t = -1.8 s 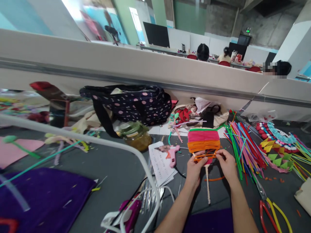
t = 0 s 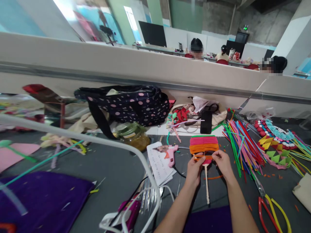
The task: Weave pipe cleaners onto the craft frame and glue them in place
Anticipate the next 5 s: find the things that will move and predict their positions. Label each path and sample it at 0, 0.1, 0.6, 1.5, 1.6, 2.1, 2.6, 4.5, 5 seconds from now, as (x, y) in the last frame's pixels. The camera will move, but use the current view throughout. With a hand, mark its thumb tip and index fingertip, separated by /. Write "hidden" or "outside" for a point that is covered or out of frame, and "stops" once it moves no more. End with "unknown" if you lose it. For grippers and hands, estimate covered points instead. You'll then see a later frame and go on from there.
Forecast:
striped pipe cleaner fan frame: (204, 149) (206, 150) (206, 149) (205, 150) (205, 150) (206, 150) (207, 151) (200, 145) (200, 143)
left hand: (205, 157)/(202, 154) (204, 156)/(200, 153) (203, 155)/(199, 151) (201, 158)/(202, 157) (201, 158)/(202, 157) (202, 158)/(204, 158) (205, 159)/(207, 159) unknown
right hand: (214, 156)/(213, 157) (214, 156)/(213, 157) (215, 156)/(213, 158) (214, 157)/(212, 157) (214, 157)/(212, 157) (211, 157)/(209, 156) stops

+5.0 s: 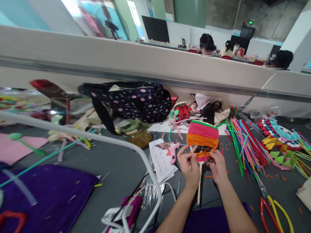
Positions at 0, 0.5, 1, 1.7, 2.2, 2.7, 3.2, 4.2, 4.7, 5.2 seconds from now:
striped pipe cleaner fan frame: (202, 141) (206, 142) (209, 140) (205, 141) (208, 142) (209, 140) (209, 139) (205, 139) (204, 140) (207, 140)
left hand: (195, 154)/(195, 157) (194, 151)/(194, 153) (206, 153)/(206, 153) (204, 153)/(204, 153) (205, 154)/(205, 155) (209, 156)/(207, 152) (210, 157)/(207, 155) (205, 154)/(205, 150) (204, 153)/(204, 151) (202, 151)/(206, 151)
right hand: (211, 153)/(211, 153) (209, 153)/(208, 153) (212, 152)/(211, 152) (210, 153)/(209, 152) (208, 153)/(209, 154) (219, 148)/(223, 143) (212, 155)/(206, 149) (209, 152)/(210, 152) (209, 153)/(209, 151) (213, 151)/(212, 151)

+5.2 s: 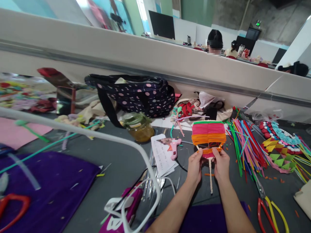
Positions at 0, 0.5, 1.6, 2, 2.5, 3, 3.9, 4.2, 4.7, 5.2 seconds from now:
striped pipe cleaner fan frame: (209, 138) (206, 139) (203, 138) (197, 135) (197, 135) (206, 139) (212, 143) (213, 143) (207, 141) (207, 141)
short orange pipe cleaner: (211, 175) (211, 175) (211, 175) (213, 175) (220, 149) (210, 149) (208, 152) (206, 155) (210, 149) (209, 149)
left hand: (203, 149)/(208, 149) (207, 152)/(207, 151) (204, 150)/(203, 149) (196, 146)/(196, 144) (198, 147)/(197, 144) (205, 151)/(203, 146) (212, 156)/(211, 152) (211, 158)/(212, 155) (207, 152)/(205, 147) (207, 152)/(205, 146)
right hand: (214, 149)/(213, 150) (211, 151)/(210, 149) (213, 149)/(212, 149) (220, 173)/(219, 172) (223, 156)/(222, 156) (219, 153)/(216, 151) (214, 152)/(212, 150) (209, 154)/(206, 152) (224, 149)/(221, 148) (221, 150)/(218, 148)

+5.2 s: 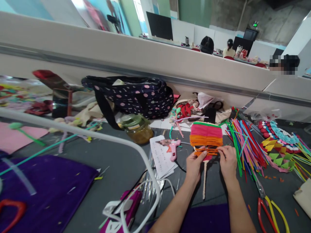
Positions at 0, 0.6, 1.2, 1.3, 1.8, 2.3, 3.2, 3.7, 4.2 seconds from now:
short orange pipe cleaner: (208, 150) (208, 151) (207, 152) (207, 152) (204, 152) (204, 155) (207, 152) stops
left hand: (207, 153)/(204, 147) (206, 152)/(203, 147) (205, 152)/(203, 147) (205, 152)/(203, 147) (208, 154)/(207, 150) (209, 158)/(211, 158) (210, 155)/(208, 151) stops
right hand: (221, 150)/(217, 149) (218, 151)/(215, 151) (217, 152)/(213, 151) (217, 152)/(214, 150) (211, 155)/(208, 154) (210, 155)/(204, 154) (216, 152)/(212, 152) (214, 153)/(209, 154) (216, 152)/(211, 152)

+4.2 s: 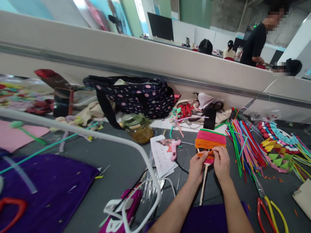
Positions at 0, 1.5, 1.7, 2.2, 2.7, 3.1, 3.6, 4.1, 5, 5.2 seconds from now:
striped pipe cleaner fan frame: (210, 145) (206, 145) (205, 144) (202, 143) (202, 143) (203, 144) (204, 145) (205, 145) (207, 145) (208, 144)
left hand: (208, 154)/(208, 152) (208, 154)/(206, 153) (206, 153)/(204, 151) (201, 151)/(200, 151) (202, 151)/(198, 152) (202, 152)/(199, 152) (204, 152)/(201, 153) (205, 152)/(203, 150) (206, 152)/(204, 152) (208, 152)/(205, 152)
right hand: (216, 152)/(212, 152) (214, 152)/(211, 151) (214, 151)/(212, 151) (209, 154)/(206, 154) (209, 153)/(208, 151) (210, 152)/(210, 153) (213, 151)/(213, 152) (212, 150)/(211, 148) (215, 150)/(213, 150) (216, 150)/(214, 150)

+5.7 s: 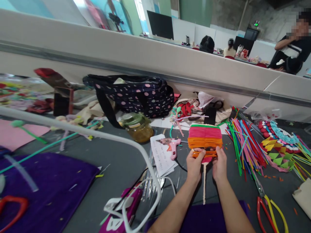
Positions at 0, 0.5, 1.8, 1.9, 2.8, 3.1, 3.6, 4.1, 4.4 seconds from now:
striped pipe cleaner fan frame: (205, 142) (210, 140) (210, 141) (211, 141) (208, 141) (207, 141) (207, 139) (208, 139) (214, 137)
short orange pipe cleaner: (207, 153) (210, 150) (209, 152) (210, 152) (208, 152) (207, 152) (209, 151) (208, 151) (212, 149)
left hand: (206, 151)/(201, 152) (210, 153)/(207, 149) (208, 152)/(208, 152) (209, 152)/(208, 153) (208, 152)/(208, 153) (208, 151)/(207, 152) (204, 149)/(207, 150) (200, 147)/(208, 150) (213, 155)/(212, 151)
right hand: (216, 148)/(213, 149) (216, 148)/(215, 148) (211, 151)/(212, 151) (211, 151)/(212, 151) (211, 151)/(211, 152) (210, 151)/(210, 151) (218, 147)/(216, 150) stops

